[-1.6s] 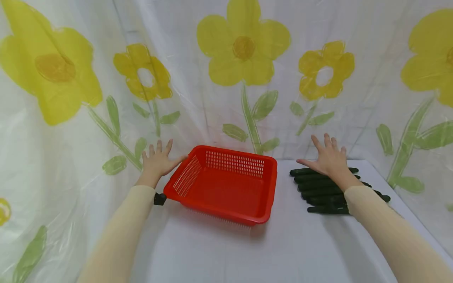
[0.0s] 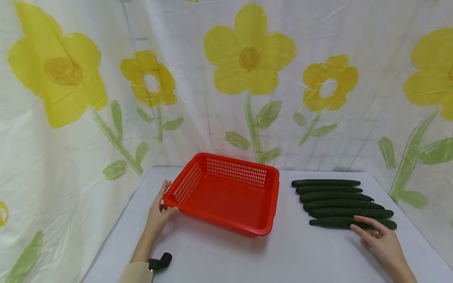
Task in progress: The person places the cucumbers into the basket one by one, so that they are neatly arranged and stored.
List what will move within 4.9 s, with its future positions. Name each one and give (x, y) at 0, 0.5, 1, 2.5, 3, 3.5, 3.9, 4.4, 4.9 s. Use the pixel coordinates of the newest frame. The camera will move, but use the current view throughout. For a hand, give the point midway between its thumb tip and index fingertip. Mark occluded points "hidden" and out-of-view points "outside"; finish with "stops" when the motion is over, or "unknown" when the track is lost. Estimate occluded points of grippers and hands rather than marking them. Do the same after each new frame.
dark green cucumber: (352, 222) (352, 222) (353, 224) (347, 220) (346, 204) (334, 186) (323, 180) (300, 174) (277, 164)
right hand: (348, 222) (344, 222) (345, 223) (343, 220) (337, 203) (328, 185) (317, 179) (292, 171) (269, 162)

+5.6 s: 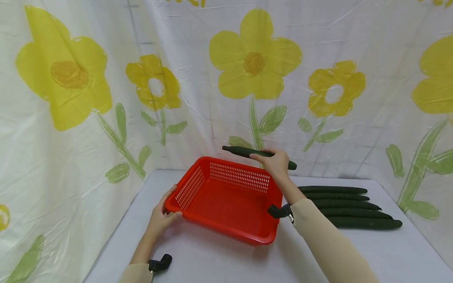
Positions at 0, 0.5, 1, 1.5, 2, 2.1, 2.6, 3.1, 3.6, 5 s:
dark green cucumber: (260, 156) (242, 155) (240, 166) (236, 176) (235, 182) (236, 186) (236, 187) (235, 195) stops
right hand: (250, 153) (234, 152) (230, 163) (227, 172) (226, 180) (226, 182) (227, 183) (224, 180) (223, 173) (274, 199)

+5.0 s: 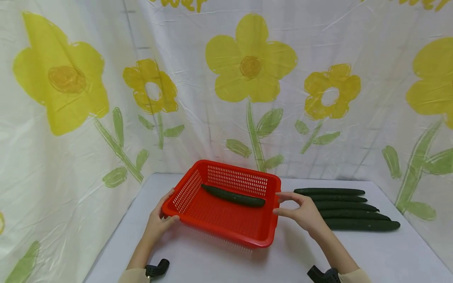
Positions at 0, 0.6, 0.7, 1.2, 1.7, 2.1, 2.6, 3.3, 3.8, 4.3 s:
right hand: (271, 201) (286, 206) (293, 205) (330, 206) unknown

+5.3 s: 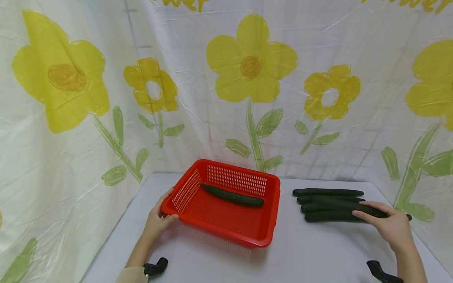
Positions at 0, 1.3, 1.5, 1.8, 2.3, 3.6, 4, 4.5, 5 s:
dark green cucumber: (362, 208) (303, 191) (295, 186) (285, 177) (262, 164) (233, 168) (233, 176) (234, 183) (234, 187)
right hand: (352, 207) (298, 189) (289, 185) (277, 175) (254, 163) (224, 166) (224, 173) (224, 182) (225, 183)

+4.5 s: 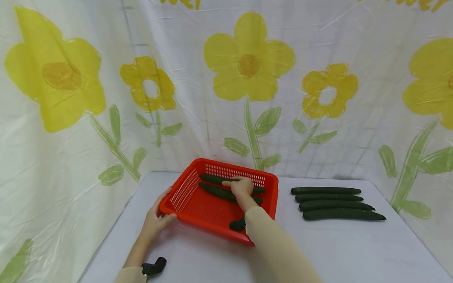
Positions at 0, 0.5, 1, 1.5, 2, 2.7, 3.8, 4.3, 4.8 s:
right hand: (222, 181) (223, 182) (223, 178) (217, 170) (227, 175) (273, 189) (327, 199) (342, 209) (338, 213)

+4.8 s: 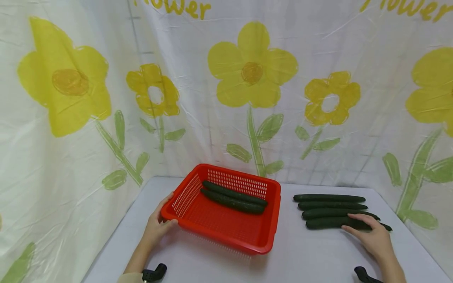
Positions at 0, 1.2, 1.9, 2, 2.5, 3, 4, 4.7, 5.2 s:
dark green cucumber: (348, 223) (352, 228) (352, 222) (352, 221) (360, 204) (337, 201) (269, 176) (235, 170) (228, 176)
right hand: (342, 220) (345, 227) (347, 221) (347, 219) (352, 202) (330, 199) (263, 174) (230, 170) (222, 176)

